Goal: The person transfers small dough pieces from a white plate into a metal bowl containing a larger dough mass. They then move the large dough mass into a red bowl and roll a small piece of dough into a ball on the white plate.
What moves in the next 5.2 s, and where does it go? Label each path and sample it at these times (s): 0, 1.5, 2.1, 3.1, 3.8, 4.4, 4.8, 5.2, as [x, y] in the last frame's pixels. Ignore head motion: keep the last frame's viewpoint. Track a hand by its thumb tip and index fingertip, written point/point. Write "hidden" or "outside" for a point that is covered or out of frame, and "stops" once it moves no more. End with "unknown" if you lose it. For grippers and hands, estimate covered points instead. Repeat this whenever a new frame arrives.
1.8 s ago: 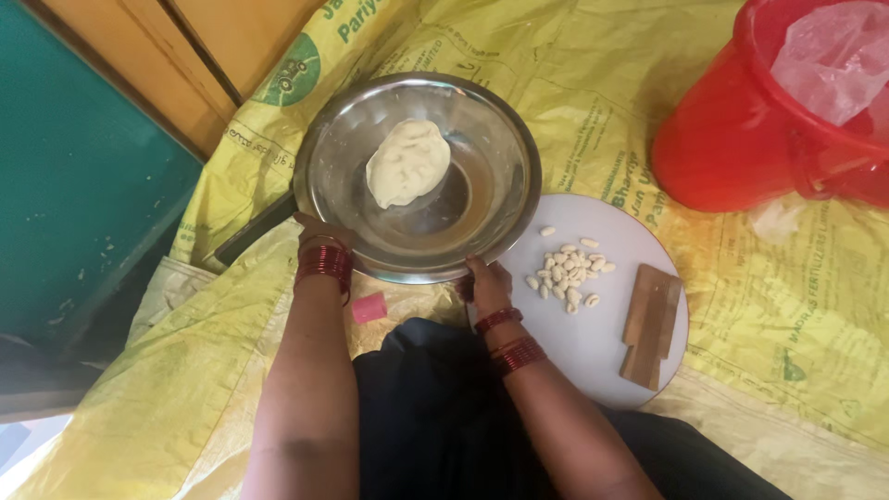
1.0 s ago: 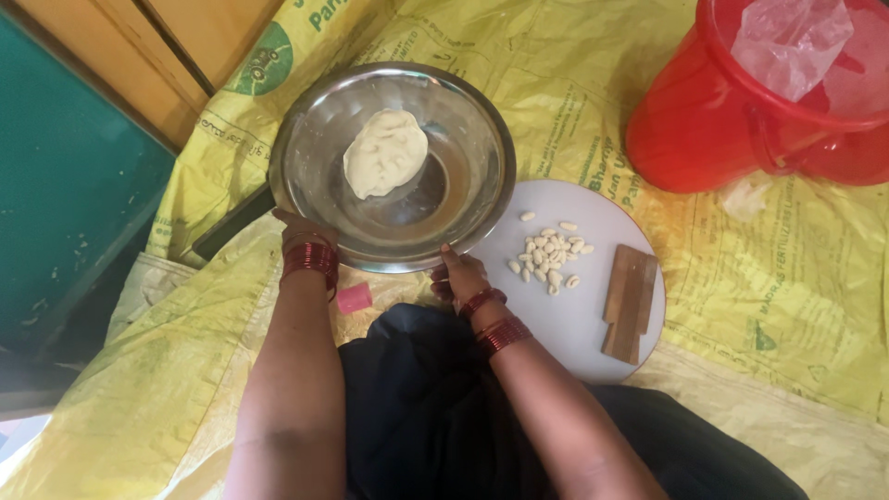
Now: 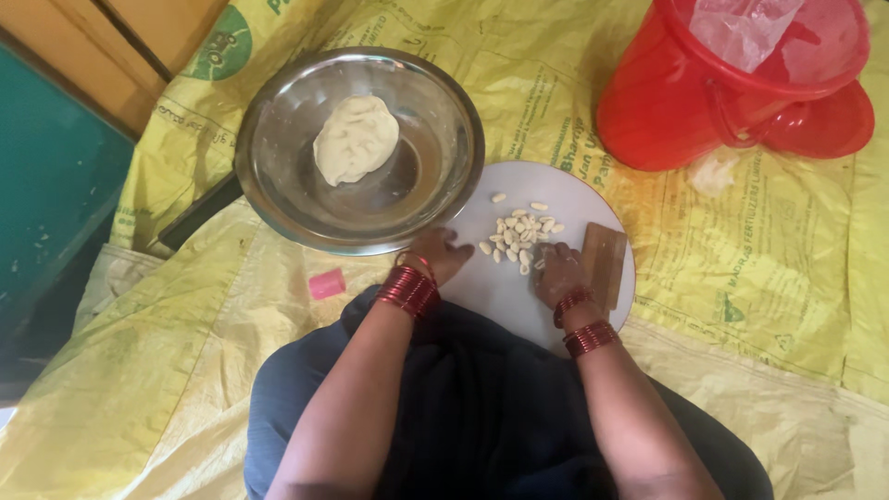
small dough piece: hidden [414, 209] [388, 187] stops
small dough piece: [497, 197] [497, 197] [497, 197] hidden [505, 170] [399, 157] stops
left hand: [475, 246]/[456, 234] [396, 172]/[415, 182] [306, 135]/[337, 136] [331, 127]/[366, 131] [315, 122]/[353, 122] [339, 118]/[381, 124] [324, 119]/[359, 121] [325, 119]/[363, 125]
right hand: [540, 271]/[541, 250] [503, 266]/[493, 253] [492, 277]/[482, 266] [459, 203]/[455, 197] [506, 177]/[513, 171] [538, 217]/[513, 193] [557, 237]/[538, 216] [550, 253]/[553, 229]

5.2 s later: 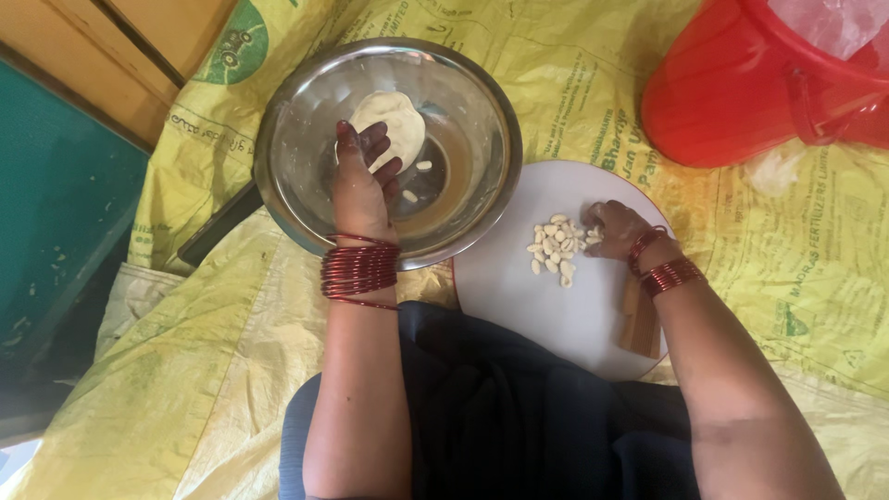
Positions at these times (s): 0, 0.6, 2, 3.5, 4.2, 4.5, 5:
handful of small dough pieces: [592, 233] [595, 227] [418, 203] [418, 203] hidden hidden hidden
handful of small dough pieces: hidden hidden hidden [582, 211] [448, 200] stops
left hand: [339, 127]/[381, 126] [331, 124]/[372, 123] [315, 130]/[314, 117] [340, 136]/[336, 123] [342, 133]/[336, 120] [337, 133]/[333, 118] [317, 135]/[318, 124]
right hand: [588, 254]/[591, 226] [583, 215]/[579, 204] [573, 211]/[578, 193] [584, 190]/[582, 192] [461, 201]/[456, 194] [567, 202]/[552, 191] [551, 258]/[544, 224]

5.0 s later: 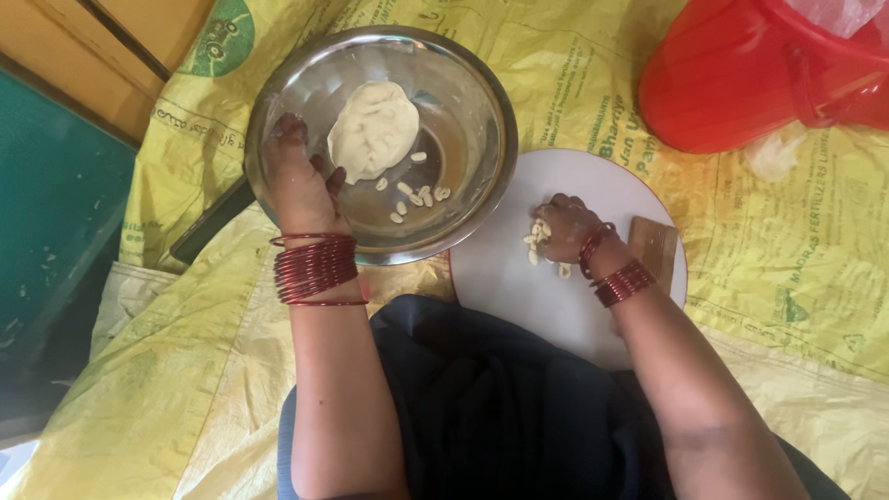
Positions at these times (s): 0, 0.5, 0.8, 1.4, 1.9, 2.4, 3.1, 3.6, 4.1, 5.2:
handful of small dough pieces: [539, 236] [544, 239] [546, 234] [478, 186] [435, 196] [439, 198] [416, 205] stops
handful of small dough pieces: hidden hidden hidden hidden [567, 241] [567, 241] [567, 241] [567, 241] [552, 250] [500, 198]
left hand: [296, 129]/[297, 117] [305, 129]/[304, 116] [308, 129]/[306, 118] [310, 127]/[311, 113] [318, 123]/[318, 106] [310, 123]/[311, 109] [303, 123]/[305, 106] [305, 121]/[308, 108] [315, 124]/[316, 113] [332, 126]/[331, 112]
right hand: [545, 249]/[537, 214] [549, 253]/[540, 236] [547, 250]/[537, 232] [477, 182]/[470, 173] [434, 190]/[423, 178] [443, 186]/[439, 175] [416, 185]/[411, 178] [585, 198]/[583, 188] [561, 261]/[536, 226] [503, 205]/[501, 184]

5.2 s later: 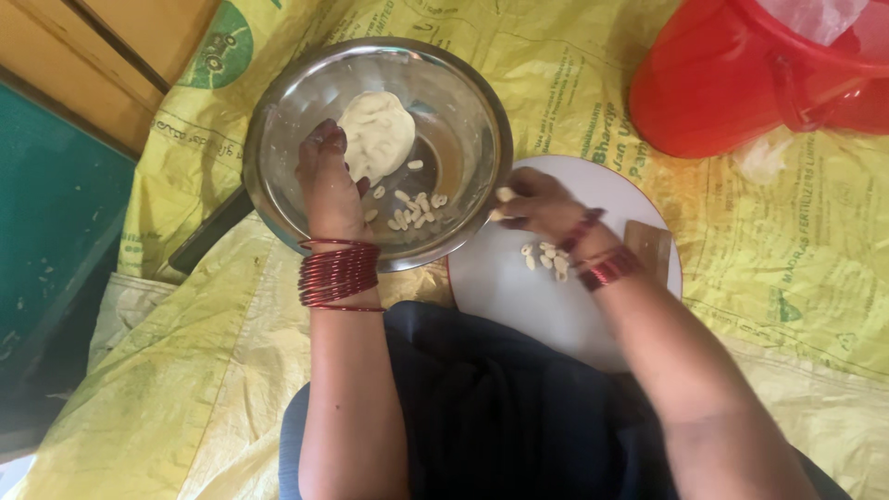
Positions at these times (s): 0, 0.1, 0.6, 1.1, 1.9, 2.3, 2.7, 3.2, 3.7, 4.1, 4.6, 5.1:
handful of small dough pieces: [501, 203] [463, 203] [419, 216] hidden hidden hidden hidden hidden hidden hidden hidden hidden
handful of small dough pieces: hidden hidden [551, 253] [541, 256] [529, 209] [487, 205] [433, 212] hidden hidden hidden hidden hidden
small dough piece: hidden hidden hidden hidden [558, 283] [558, 283] [558, 283] [555, 277] [520, 229] [453, 194] hidden hidden
few small dough pieces: hidden hidden hidden hidden [530, 258] [530, 258] [530, 258] [530, 258] [530, 258] [530, 258] [529, 260] [446, 211]
left hand: [336, 135]/[334, 122] [334, 133]/[333, 121] [337, 134]/[336, 121] [394, 151]/[392, 137] [383, 145]/[381, 132] [378, 145]/[380, 132] [376, 146]/[380, 135] [373, 140]/[376, 129] stops
right hand: [503, 210]/[500, 190] [470, 205]/[467, 186] [540, 198]/[535, 186] [536, 280]/[530, 235] [523, 204]/[522, 192] [480, 193]/[478, 173] [518, 198]/[513, 182] [551, 278]/[557, 263] [516, 237]/[518, 223] [526, 242]/[520, 222] [530, 271]/[523, 260] [462, 213]/[451, 213]

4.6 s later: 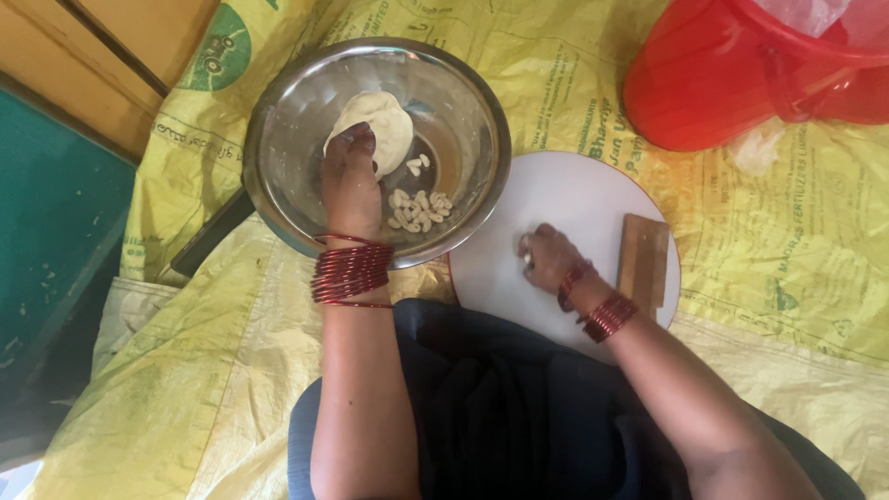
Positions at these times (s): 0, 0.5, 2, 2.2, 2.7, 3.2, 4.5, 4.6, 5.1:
few small dough pieces: [526, 253] [443, 206] hidden hidden hidden hidden hidden hidden hidden
left hand: [364, 136]/[369, 124] [367, 136]/[369, 122] [365, 132]/[369, 120] [367, 132]/[370, 117] [369, 134]/[371, 117] [303, 153]/[303, 121] [293, 153]/[295, 132] [295, 154]/[298, 133] [281, 157]/[286, 130]
right hand: [529, 264]/[522, 253] [459, 209]/[448, 209] [447, 208]/[436, 197] [446, 206]/[431, 193] [435, 207]/[416, 180] [409, 216]/[390, 195] [365, 210]/[362, 198] [366, 209]/[364, 199] [418, 213]/[406, 217]

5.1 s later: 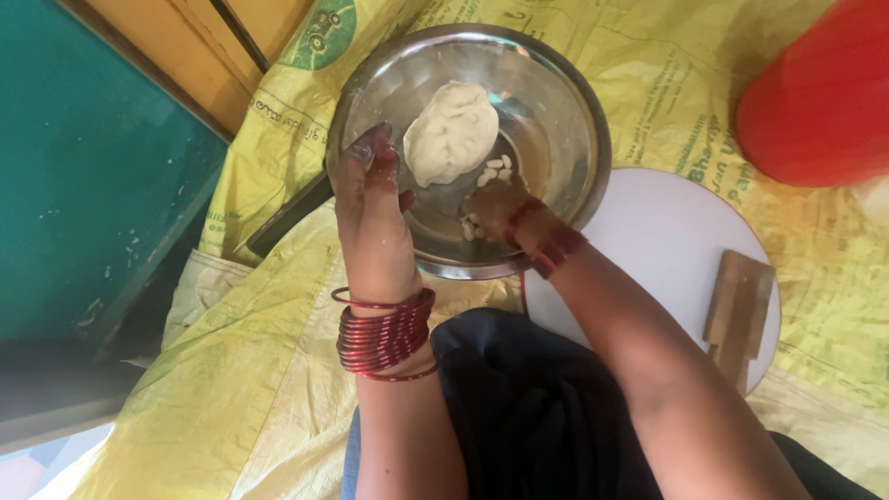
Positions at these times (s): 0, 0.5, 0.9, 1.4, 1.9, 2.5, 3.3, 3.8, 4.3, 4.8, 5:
red plastic lid: hidden outside outside outside outside outside outside outside outside [780, 313] [711, 269]
left hand: [381, 162]/[386, 131] [427, 165]/[427, 151] [558, 353]/[541, 344] [602, 382]/[596, 376] [610, 385]/[605, 380] [558, 349]/[607, 308] [547, 443]/[624, 399] [582, 370]/[619, 354] [610, 403]/[600, 394] [562, 311]/[552, 310] [476, 260]/[469, 253]
right hand: [486, 221]/[472, 224] [566, 273]/[544, 255] [821, 363]/[822, 336] [826, 380]/[830, 351] [850, 374]/[859, 344] outside outside outside outside [791, 422]/[777, 394] [683, 364]/[673, 347]

